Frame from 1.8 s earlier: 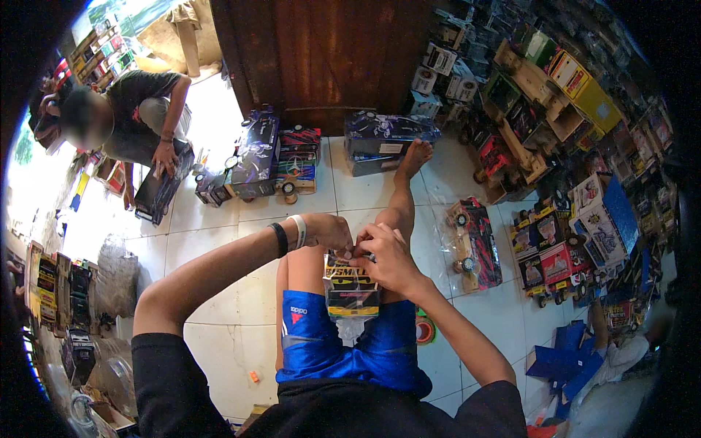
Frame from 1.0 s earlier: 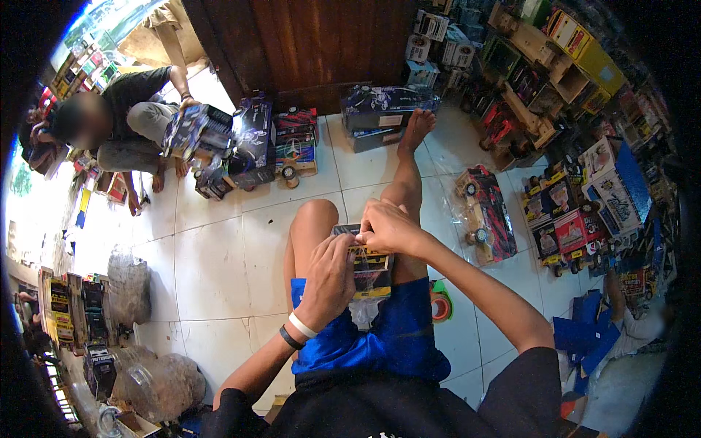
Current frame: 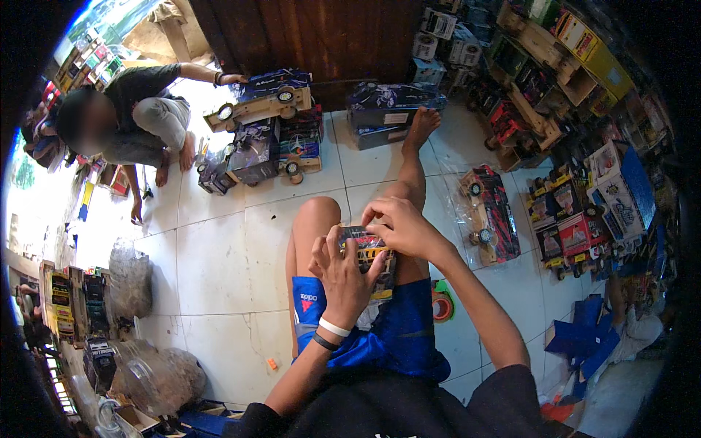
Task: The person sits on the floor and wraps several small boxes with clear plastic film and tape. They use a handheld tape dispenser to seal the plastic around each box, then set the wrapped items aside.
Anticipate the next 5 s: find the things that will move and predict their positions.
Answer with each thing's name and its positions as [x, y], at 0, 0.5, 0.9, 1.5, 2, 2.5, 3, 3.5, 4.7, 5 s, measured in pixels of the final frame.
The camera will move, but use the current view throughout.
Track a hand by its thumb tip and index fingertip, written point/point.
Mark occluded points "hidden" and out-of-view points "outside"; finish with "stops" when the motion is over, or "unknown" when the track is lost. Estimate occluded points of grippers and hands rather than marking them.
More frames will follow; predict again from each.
yellow and green toy bus in clear plastic: [369, 263] [365, 260] [359, 264] [360, 258] [360, 260] [361, 263] [361, 258] [360, 258] [338, 256] [335, 236]
left hand: [379, 255]/[355, 244] [368, 263]/[352, 238] [340, 247]/[340, 246] [335, 221]/[336, 223] [352, 221]/[354, 212] [347, 246]/[357, 241] [349, 207]/[346, 190] [348, 211]/[365, 179] [332, 227]/[333, 225] [340, 225]/[328, 225]
right hand: [367, 239]/[366, 225] [375, 245]/[361, 225] [372, 241]/[363, 226] [377, 216]/[371, 211] [371, 237]/[359, 215] [383, 220]/[382, 211] [355, 230]/[359, 221] [359, 243]/[377, 206] [347, 238]/[365, 213] [346, 260]/[355, 252]

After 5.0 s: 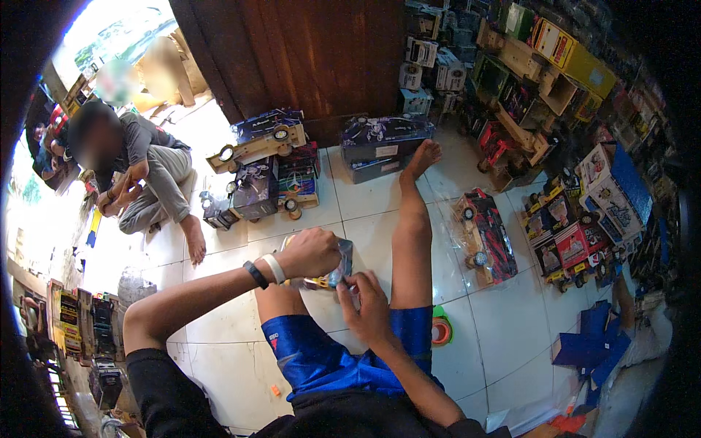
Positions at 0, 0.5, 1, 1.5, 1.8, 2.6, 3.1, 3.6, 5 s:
yellow and green toy bus in clear plastic: [329, 268] [344, 257] [355, 263] [317, 277] [319, 274] [334, 263] [338, 261] [339, 252] [331, 257]
left hand: [332, 258]/[322, 258] [326, 243]/[319, 248] [325, 237]/[321, 243] [309, 262]/[310, 257] [315, 276]/[319, 268] [344, 270]/[348, 251] [336, 269]/[337, 261] [336, 251]/[337, 247] [327, 232]/[320, 232]
right hand: [339, 290]/[347, 282] [313, 326]/[317, 298] [380, 268]/[387, 255] [337, 287]/[339, 262] [330, 286]/[333, 264] [347, 262]/[352, 251] [343, 258]/[347, 252] [342, 244]/[343, 236] [335, 234]/[334, 231]

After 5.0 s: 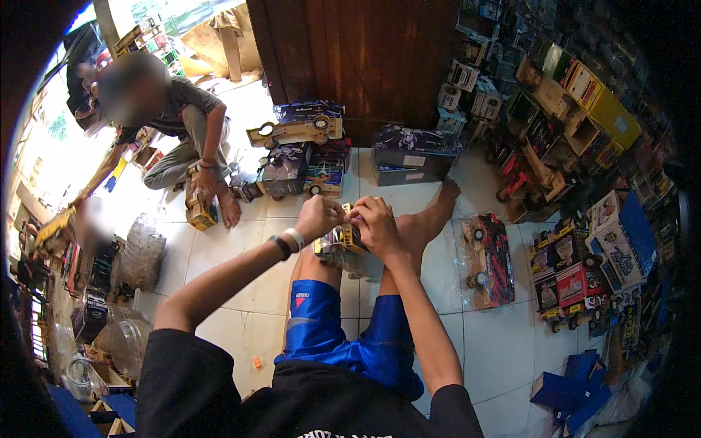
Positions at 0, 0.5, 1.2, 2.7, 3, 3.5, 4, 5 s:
yellow and green toy bus in clear plastic: [344, 241] [355, 231] [363, 237] [394, 279] [395, 279] [396, 280] [392, 278] [392, 271]
green and orange tape dispenser: [430, 335] [430, 335] hidden [481, 258] [434, 240] [415, 244] [408, 255] [389, 317]
left hand: [345, 218]/[339, 217] [340, 237]/[350, 220] [337, 247]/[354, 224] [404, 315]/[397, 271] [384, 315]/[397, 271] [384, 303]/[400, 268] [377, 298]/[398, 267] [382, 306]/[397, 271]
right hand: [353, 220]/[352, 217] [354, 220]/[355, 218] [355, 229]/[374, 208] [492, 262]/[491, 249] [443, 227]/[436, 224] [414, 229]/[425, 224] [409, 247]/[419, 236] [377, 328]/[399, 299]

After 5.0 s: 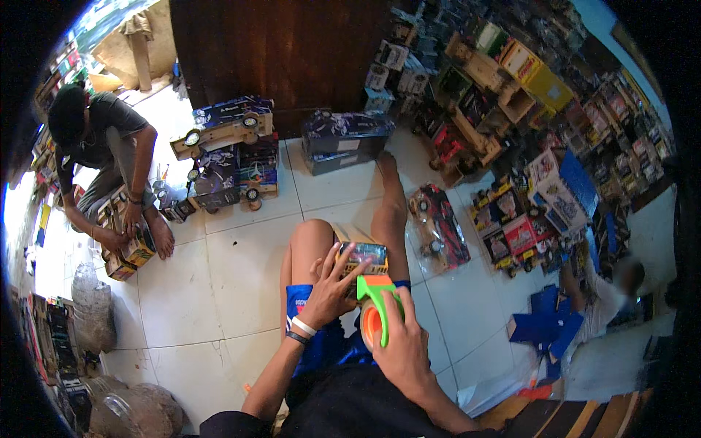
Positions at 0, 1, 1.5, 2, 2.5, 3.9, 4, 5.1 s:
yellow and green toy bus in clear plastic: [361, 263] [365, 262] [363, 266] [360, 207] [321, 194] [354, 111] stops
green and orange tape dispenser: [378, 310] [424, 321] [408, 330] hidden hidden hidden hidden [412, 333]
left hand: [359, 299]/[368, 262] [372, 281]/[369, 249] [351, 333]/[361, 304] [310, 238]/[317, 209] [285, 221]/[275, 212] [265, 292]/[267, 283] [263, 297]/[265, 289] [292, 302]/[294, 301]
right hand: [373, 323]/[386, 291] [427, 317]/[423, 308] [386, 338]/[387, 331] [423, 272]/[439, 255] [336, 230]/[341, 207] [359, 115]/[352, 126] [359, 115]/[354, 126] [396, 286]/[398, 284]

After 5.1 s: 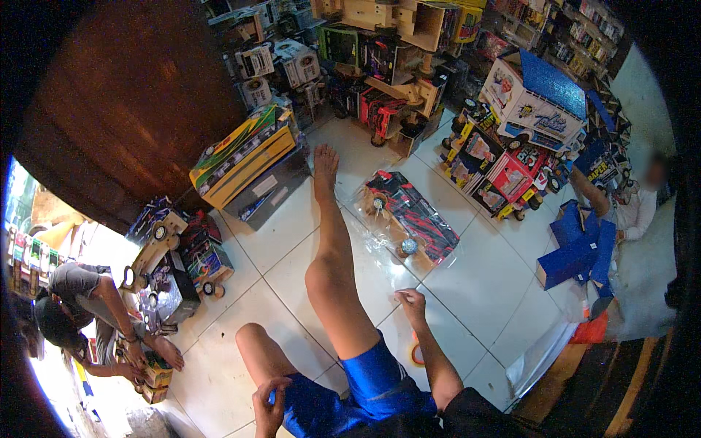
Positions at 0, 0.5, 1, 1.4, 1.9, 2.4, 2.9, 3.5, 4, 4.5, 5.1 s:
red and black toy bus in clear plastic: [409, 220] [467, 288] [579, 382] [520, 331] [445, 296] [335, 299] [346, 305] [295, 402] [307, 364] [306, 365] [311, 370]
left hand: [280, 387]/[283, 384] [316, 390]/[320, 384] [445, 319]/[435, 257] [368, 317]/[358, 281] [205, 345]/[199, 352] [117, 356]/[111, 352] outside [197, 407]/[200, 393] [209, 358]/[211, 336] [254, 363]/[250, 350] [286, 357]/[270, 344]
right hand: [396, 294]/[398, 290] [528, 207]/[522, 222] unknown

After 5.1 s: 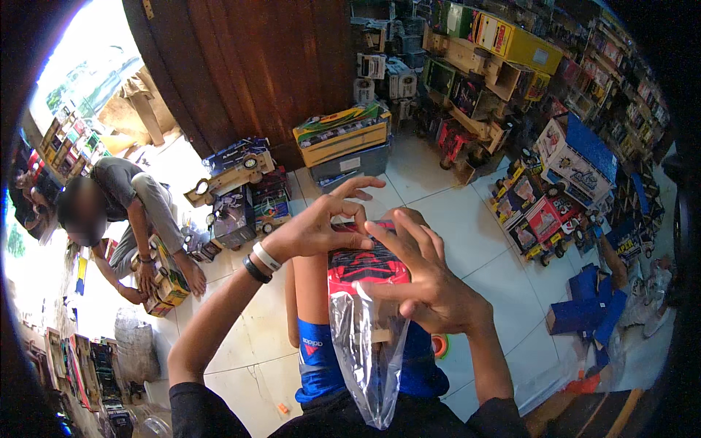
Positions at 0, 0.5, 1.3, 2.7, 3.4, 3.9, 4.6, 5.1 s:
red and black toy bus in clear plastic: [367, 287] [355, 278] [371, 281] [390, 297] [348, 291] [384, 274] [375, 280] [365, 294]
green and orange tape dispenser: [439, 345] [439, 345] [474, 216] [373, 193] [416, 246] [481, 267] [466, 278] [489, 273]
left hand: [368, 249]/[357, 239] [358, 248]/[350, 205] [373, 249]/[391, 214] [377, 208]/[393, 187] [354, 250]/[360, 258] [366, 261]/[379, 262] [395, 311]/[395, 299] [398, 223]/[384, 202]
right hand: [404, 320]/[362, 294] [447, 333]/[464, 329] [489, 223]/[496, 200] [408, 204]/[350, 195] [431, 229]/[407, 230] [513, 270]/[508, 266] [483, 288]/[463, 281] [498, 274]/[496, 264]

